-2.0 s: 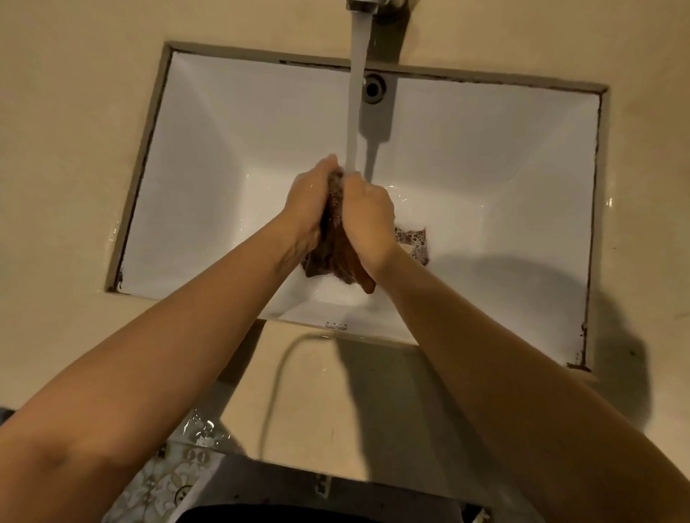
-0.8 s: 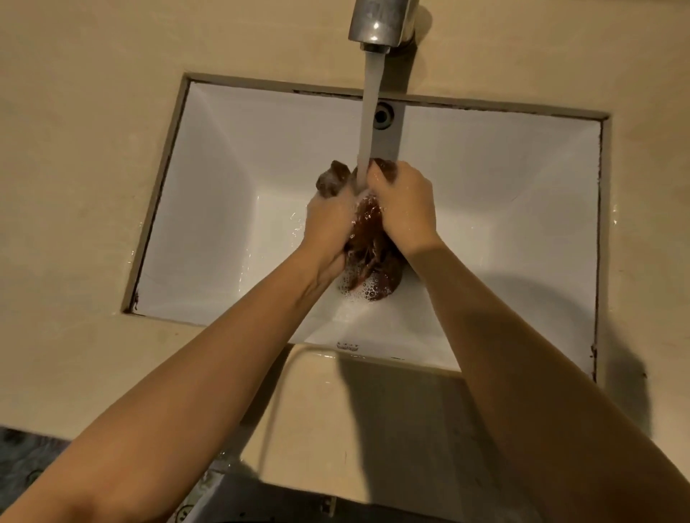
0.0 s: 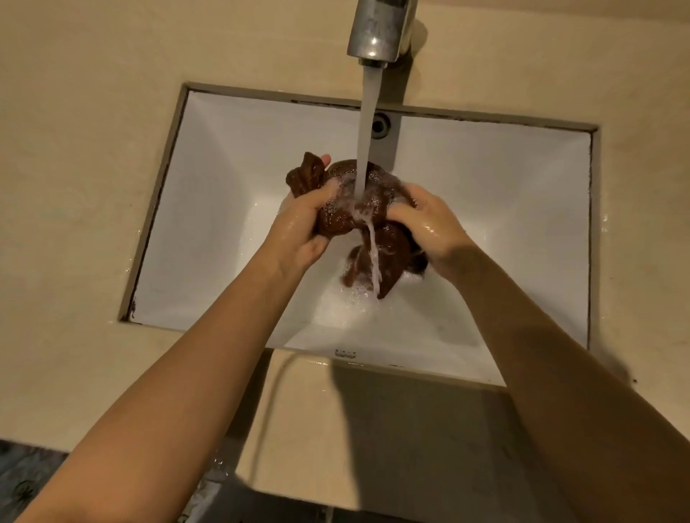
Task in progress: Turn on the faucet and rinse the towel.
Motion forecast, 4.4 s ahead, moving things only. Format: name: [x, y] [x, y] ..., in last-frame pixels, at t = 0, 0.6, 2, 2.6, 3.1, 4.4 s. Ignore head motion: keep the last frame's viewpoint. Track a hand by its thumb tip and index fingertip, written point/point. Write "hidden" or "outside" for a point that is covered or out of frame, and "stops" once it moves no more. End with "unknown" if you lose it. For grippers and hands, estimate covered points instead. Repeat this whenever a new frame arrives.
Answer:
brown towel: [361, 213] [358, 213] [356, 224] [355, 219] [352, 223] [342, 223]
left hand: [345, 187]/[339, 160] [340, 168]/[366, 179] [347, 169]/[359, 181] [327, 184]/[357, 206] [360, 175]/[368, 182] [345, 161]/[366, 183]
right hand: [378, 207]/[376, 189] [373, 144]/[364, 163] [361, 181]/[345, 198] [371, 189]/[370, 161] [370, 152]/[372, 163] [345, 180]/[354, 183]

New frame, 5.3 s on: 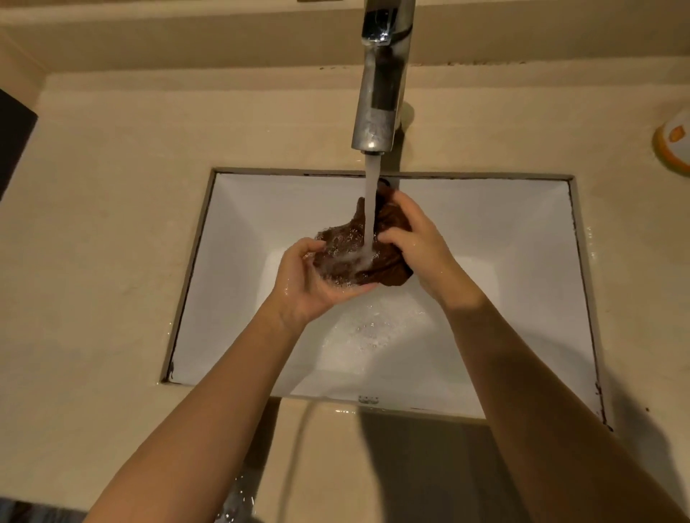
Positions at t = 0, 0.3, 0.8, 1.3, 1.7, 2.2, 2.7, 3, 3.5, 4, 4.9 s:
brown towel: [362, 250] [357, 253] [362, 265] [363, 269] [354, 254] [356, 257] [367, 272] [361, 300] [360, 248] [365, 265] [357, 278]
left hand: [335, 243]/[357, 239] [346, 218]/[349, 225] [352, 240]/[363, 246] [356, 225]/[366, 233] [336, 210]/[345, 217] [347, 205]/[355, 211] [361, 228]/[374, 234] [365, 231]/[381, 245] [347, 222]/[350, 224] [355, 227]/[364, 231] [353, 216]/[374, 239]
right hand: [378, 232]/[378, 191] [374, 228]/[376, 229] [378, 221]/[371, 221] [383, 215]/[375, 224] [341, 246]/[355, 229] [373, 230]/[376, 219] [386, 218]/[381, 221] [364, 230]/[369, 229] [350, 248]/[371, 216] [381, 216]/[372, 232] [345, 243]/[368, 223]

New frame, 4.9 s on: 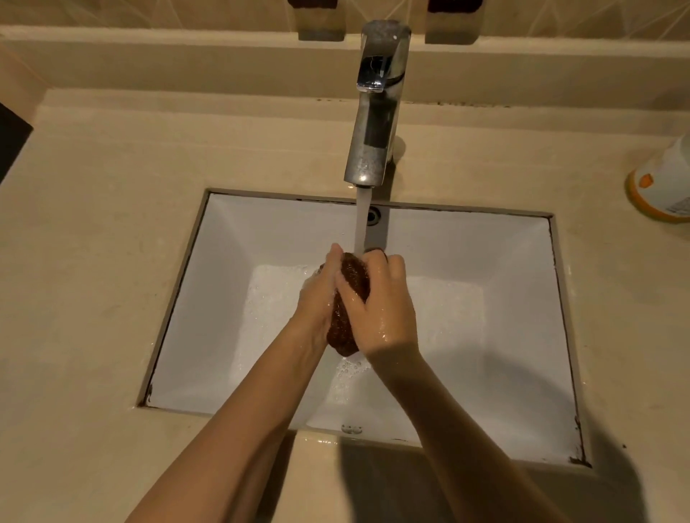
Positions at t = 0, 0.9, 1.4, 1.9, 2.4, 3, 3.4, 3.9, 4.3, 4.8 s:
brown towel: [345, 304] [360, 275] [343, 289] [355, 287] [343, 285] [339, 278] [354, 278] [355, 285] [368, 280] [380, 281]
left hand: [343, 243]/[363, 266] [317, 263]/[353, 274] [354, 253]/[373, 261] [342, 242]/[349, 246] [346, 236]/[372, 259] [345, 236]/[361, 254] [343, 239]/[357, 245] [355, 245]/[363, 254] [350, 242]/[365, 250] [372, 236]/[383, 248]
right hand: [334, 270]/[357, 251] [368, 231]/[376, 231] [340, 232]/[344, 243] [360, 233]/[359, 258] [330, 270]/[332, 254] [323, 270]/[337, 253] [378, 228]/[363, 245] [373, 230]/[364, 245] [411, 233]/[396, 244] [408, 34]/[369, 103]

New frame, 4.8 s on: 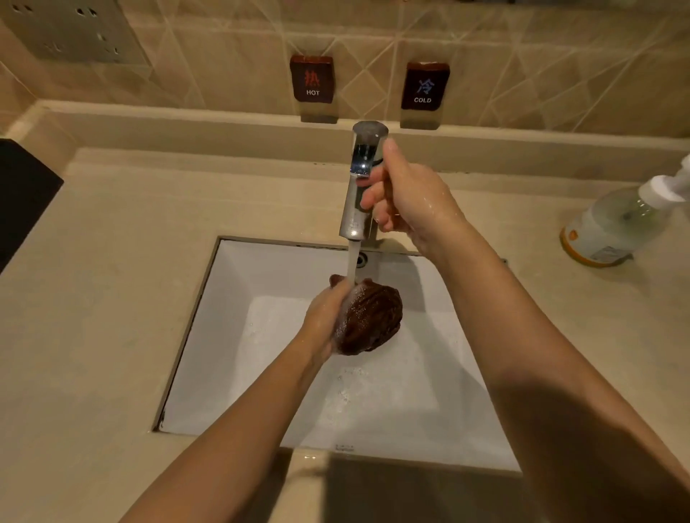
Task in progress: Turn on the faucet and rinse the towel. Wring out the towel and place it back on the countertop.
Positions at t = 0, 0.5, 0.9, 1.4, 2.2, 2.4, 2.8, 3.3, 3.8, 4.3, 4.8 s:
brown towel: [368, 315] [347, 313] [353, 312] [343, 336] [317, 321] [326, 318] [340, 334] [335, 310] [326, 291] [369, 238] [459, 183]
left hand: [361, 277]/[370, 287] [336, 271]/[347, 285] [343, 268]/[366, 280] [328, 277]/[327, 308] [329, 280]/[340, 299] [307, 263]/[320, 290] [327, 274]/[324, 302] [343, 240]/[319, 273] [289, 201]/[328, 232] [301, 211]/[347, 229] [344, 97]/[377, 114]
right hand: [386, 141]/[359, 182] [369, 188]/[357, 206] [370, 289]/[371, 267] [358, 301]/[352, 325] [319, 305]/[319, 269] [348, 270]/[344, 303] [353, 301]/[355, 326] [353, 262]/[333, 312] [348, 252]/[356, 255] outside/[499, 18] outside

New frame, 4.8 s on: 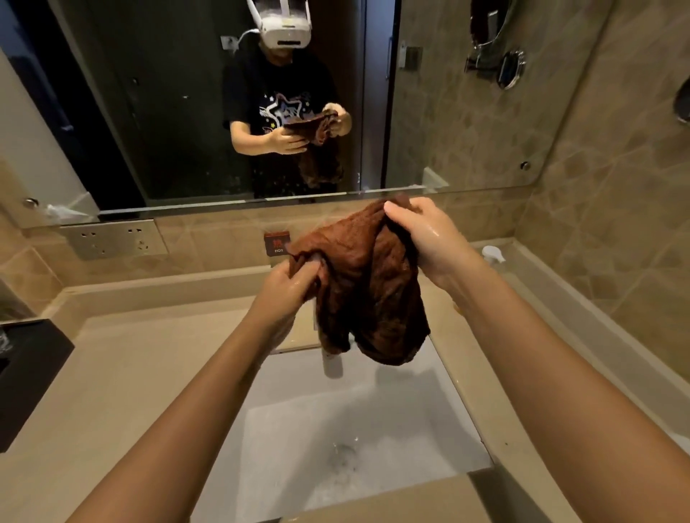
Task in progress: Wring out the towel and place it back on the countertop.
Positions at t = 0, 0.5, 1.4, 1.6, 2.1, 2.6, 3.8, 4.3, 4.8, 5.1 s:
brown towel: [367, 278] [368, 277] [353, 203] [343, 262] [377, 294] [369, 300] [357, 348] [360, 365] [364, 384] [365, 420]
left hand: [318, 257]/[332, 261] [321, 183]/[344, 181] [318, 69]/[332, 69] [276, 167]/[282, 176] [350, 277]/[387, 281] [334, 293]/[363, 298] [374, 350]/[361, 328] unknown
right hand: [384, 204]/[388, 206] [416, 257]/[407, 246] [358, 279]/[356, 256] [383, 259]/[372, 246] [358, 231]/[355, 229] [393, 253]/[392, 241] [333, 307]/[371, 320] unknown

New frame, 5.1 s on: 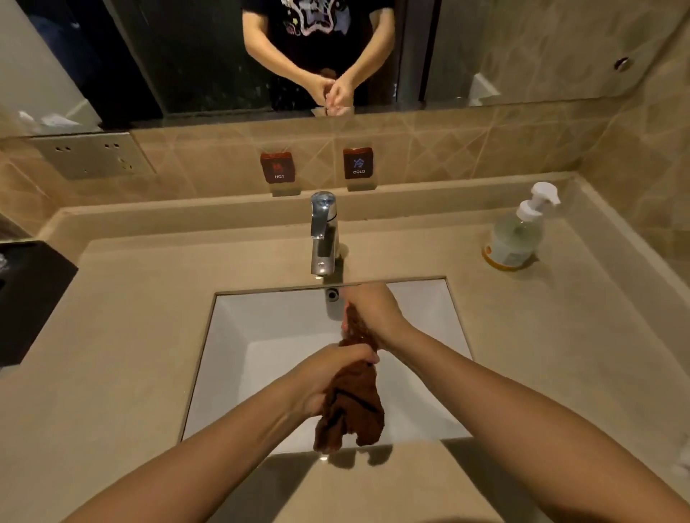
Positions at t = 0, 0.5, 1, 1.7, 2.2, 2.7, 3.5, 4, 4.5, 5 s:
brown towel: [354, 383] [357, 364] [353, 341] [355, 356] [356, 361] [345, 320] [334, 264] [352, 269] [341, 284] [362, 281]
left hand: [379, 363]/[375, 368] [387, 357]/[376, 352] [385, 323]/[414, 333] [378, 351]/[371, 349] [374, 356]/[367, 355] [373, 336]/[360, 340] [371, 276]/[371, 283] [389, 283]/[386, 283] [372, 286]/[343, 302] [376, 295]/[382, 289]
right hand: [344, 295]/[344, 313] [350, 271]/[355, 297] [352, 230]/[361, 267] [339, 281]/[337, 288] [337, 293]/[336, 299] [349, 228]/[335, 257] [388, 268]/[362, 294] [386, 284]/[362, 304] [395, 257]/[383, 256] [381, 251]/[374, 254]

